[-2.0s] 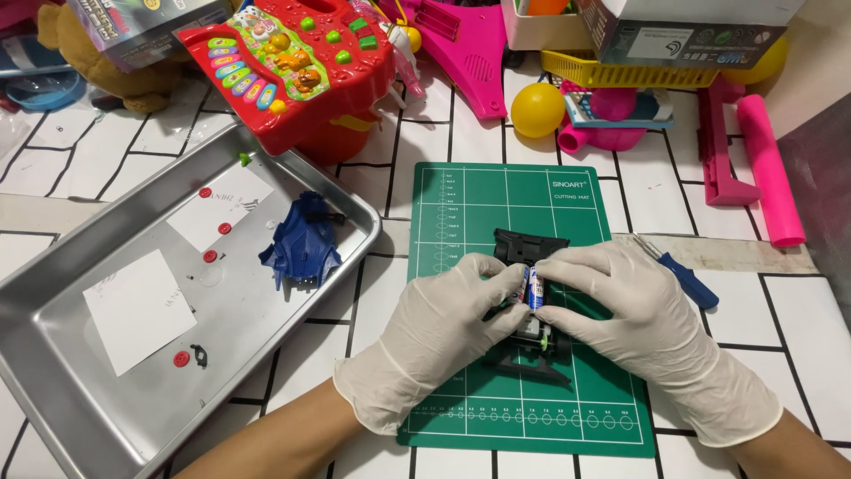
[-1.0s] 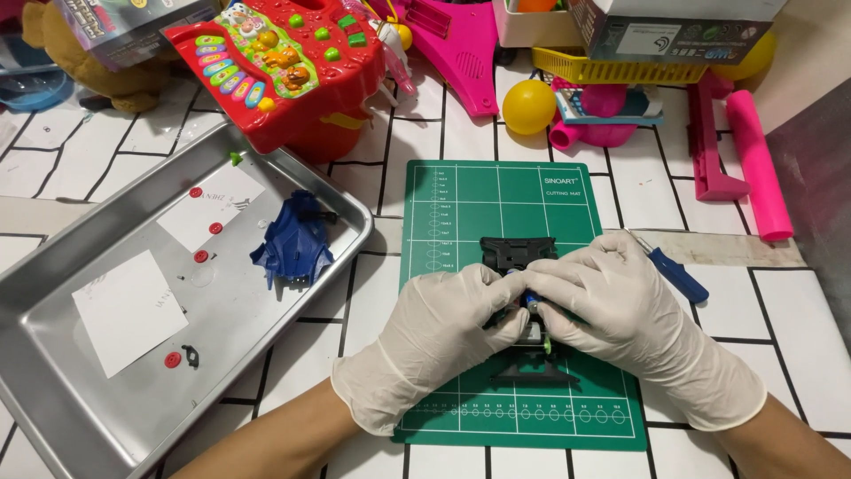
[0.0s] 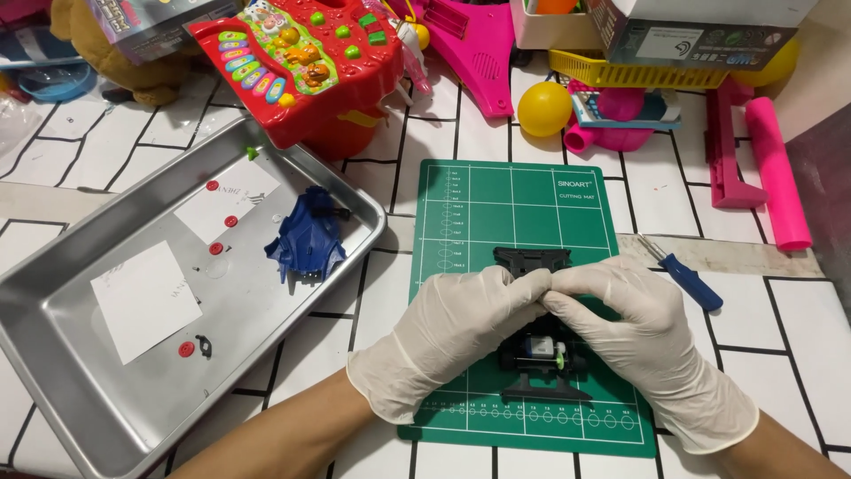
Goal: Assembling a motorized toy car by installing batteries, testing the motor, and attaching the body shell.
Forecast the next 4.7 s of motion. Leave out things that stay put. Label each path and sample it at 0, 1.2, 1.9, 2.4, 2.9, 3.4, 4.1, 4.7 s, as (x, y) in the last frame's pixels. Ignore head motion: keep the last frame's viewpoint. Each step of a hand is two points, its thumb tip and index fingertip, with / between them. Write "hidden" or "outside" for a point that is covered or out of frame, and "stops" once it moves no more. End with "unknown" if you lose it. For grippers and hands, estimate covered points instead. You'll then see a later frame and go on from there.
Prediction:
blue and silver battery: hidden (251, 206) (266, 176) (275, 156) stops
left hand: (543, 300)/(532, 286) (231, 195)/(236, 208) (297, 218)/(323, 211) (331, 209)/(353, 184) (515, 293)/(547, 264) (521, 327)/(541, 266) (529, 333)/(535, 281) (527, 332)/(533, 289)
right hand: (546, 294)/(549, 284) (577, 259)/(569, 241) (573, 265)/(563, 248) (575, 263)/(570, 240) (554, 300)/(553, 279) (552, 304)/(546, 293) (549, 305)/(543, 299) (550, 304)/(539, 294)

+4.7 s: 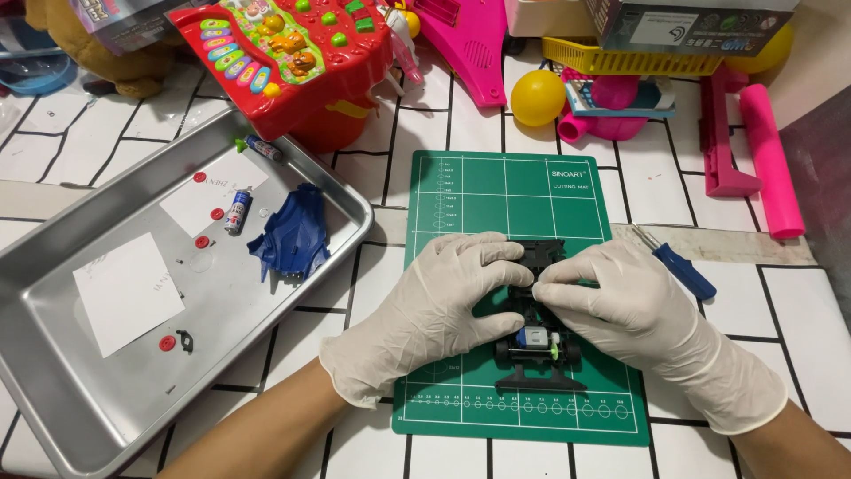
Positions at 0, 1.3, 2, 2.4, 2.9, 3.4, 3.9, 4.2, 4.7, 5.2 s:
left hand: (522, 323)/(528, 280) (521, 320)/(529, 286) (519, 324)/(519, 293) (519, 321)/(513, 299) (518, 324)/(514, 303) (519, 325)/(518, 304) (515, 311)/(512, 306) (511, 322)/(520, 311) (505, 304)/(521, 312) (508, 303)/(529, 296)
right hand: (545, 296)/(533, 286) (548, 292)/(538, 286) (570, 277)/(539, 289) (568, 287)/(543, 294) (569, 291)/(547, 296) (561, 292)/(537, 293) (549, 299)/(535, 291) (547, 307)/(537, 299) stops

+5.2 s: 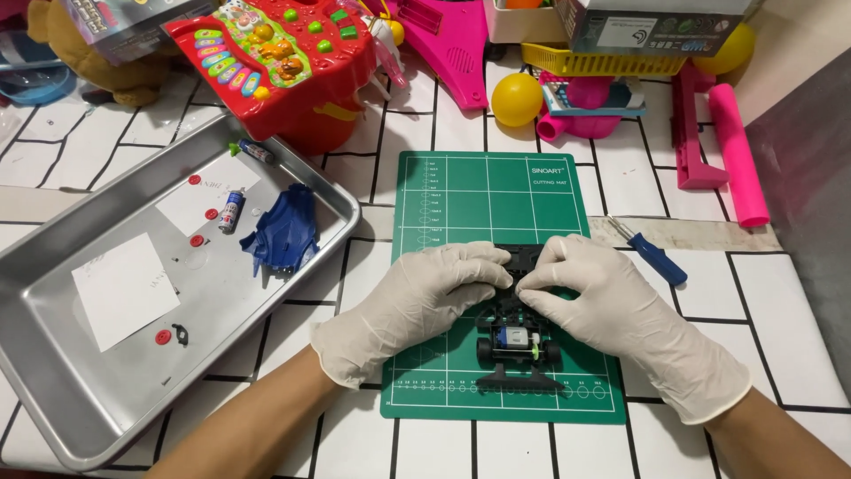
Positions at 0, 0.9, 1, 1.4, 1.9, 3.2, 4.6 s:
left hand: (490, 293)/(510, 285) (495, 313)/(507, 288) (495, 313)/(505, 288) (493, 304)/(502, 289) (497, 303)/(505, 292) (495, 318)/(512, 256) (160, 284)/(177, 274)
right hand: (524, 296)/(520, 292) (521, 291)/(521, 300) (521, 293)/(522, 303) (522, 288)/(521, 299) (528, 289)/(518, 286) (526, 293)/(514, 282) (549, 278)/(580, 172)

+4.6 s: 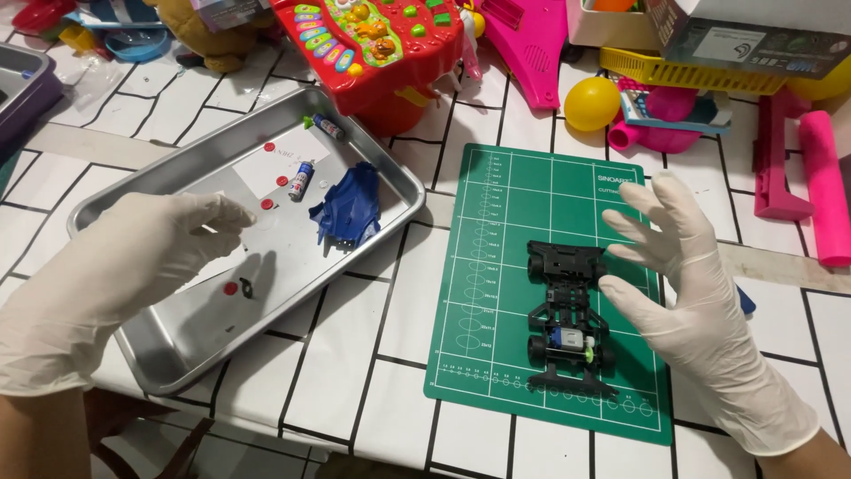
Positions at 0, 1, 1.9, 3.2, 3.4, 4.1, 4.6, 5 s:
blue car body shell: (348, 208) (348, 208) (352, 205) (499, 209) (563, 243) (603, 312) (577, 264) (568, 259)
left hand: (236, 238)/(248, 231) (253, 213)/(259, 200) (321, 242)/(344, 222) (441, 232)/(435, 233) (525, 293)/(521, 267) (584, 294)/(605, 285) (560, 244)/(554, 237) (551, 245)/(548, 234)
right hand: (609, 286)/(661, 182) (606, 272)/(647, 181) (616, 264)/(657, 171) (605, 284)/(612, 207) (627, 255)/(629, 206) (628, 256)/(622, 223) (579, 346)/(581, 225) (574, 319)/(578, 239)

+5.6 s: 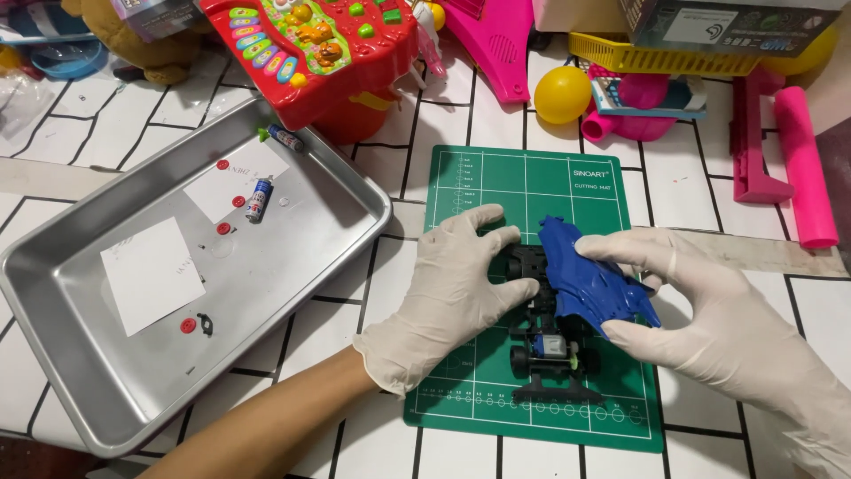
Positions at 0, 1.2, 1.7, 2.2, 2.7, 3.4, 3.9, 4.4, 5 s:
black toy car chassis: (548, 326) (507, 249) (516, 251) (514, 256) (520, 284) (527, 289) stops
blue car body shell: (588, 279) (541, 273) (539, 269) (535, 271) (530, 280) stops
left hand: (535, 288)/(517, 235) (516, 260)/(511, 190) (518, 257)/(514, 194) (516, 241)/(515, 192) (520, 263)/(501, 193) (518, 260)/(505, 204) (518, 263)/(495, 194) (272, 266)/(280, 264) (173, 314)/(188, 304)
right hand: (610, 329)/(580, 253) (545, 326)/(565, 263) (536, 320)/(560, 262) (527, 324)/(552, 256) (539, 324)/(534, 255) (554, 346)/(528, 261) stops

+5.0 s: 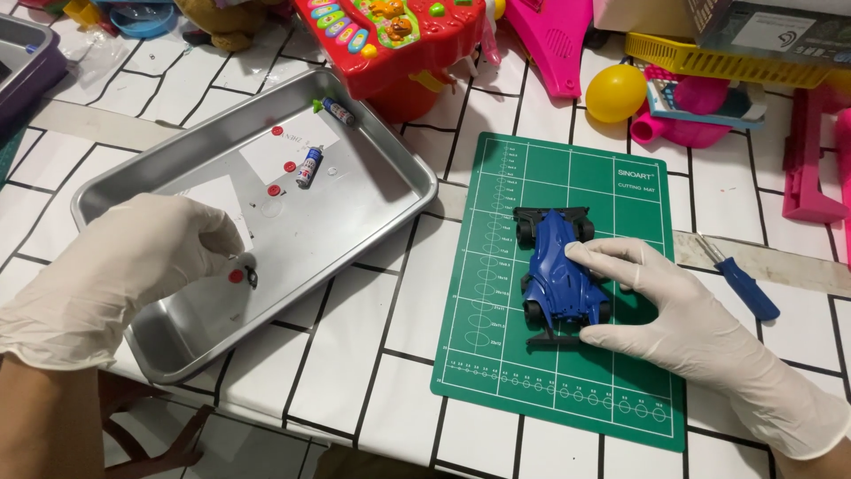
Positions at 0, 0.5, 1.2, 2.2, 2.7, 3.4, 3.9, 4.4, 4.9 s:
blue car body shell: (561, 271) (561, 272) (561, 272) (574, 248) (574, 248) (564, 265) stops
small black clip: (251, 275) (252, 277) (255, 272) (604, 287) (601, 285) (560, 318) stops
left hand: (220, 265)/(232, 258) (230, 289)/(243, 275) (232, 262)/(251, 269) (592, 302)/(589, 278) (594, 305)/(586, 282) (557, 298)/(573, 241) stops
right hand: (586, 337)/(567, 254) (586, 337)/(567, 254) (587, 336)/(568, 254) (611, 304)/(613, 284) (607, 294)/(613, 278) (587, 315)/(566, 312) (584, 316)/(565, 308) stops

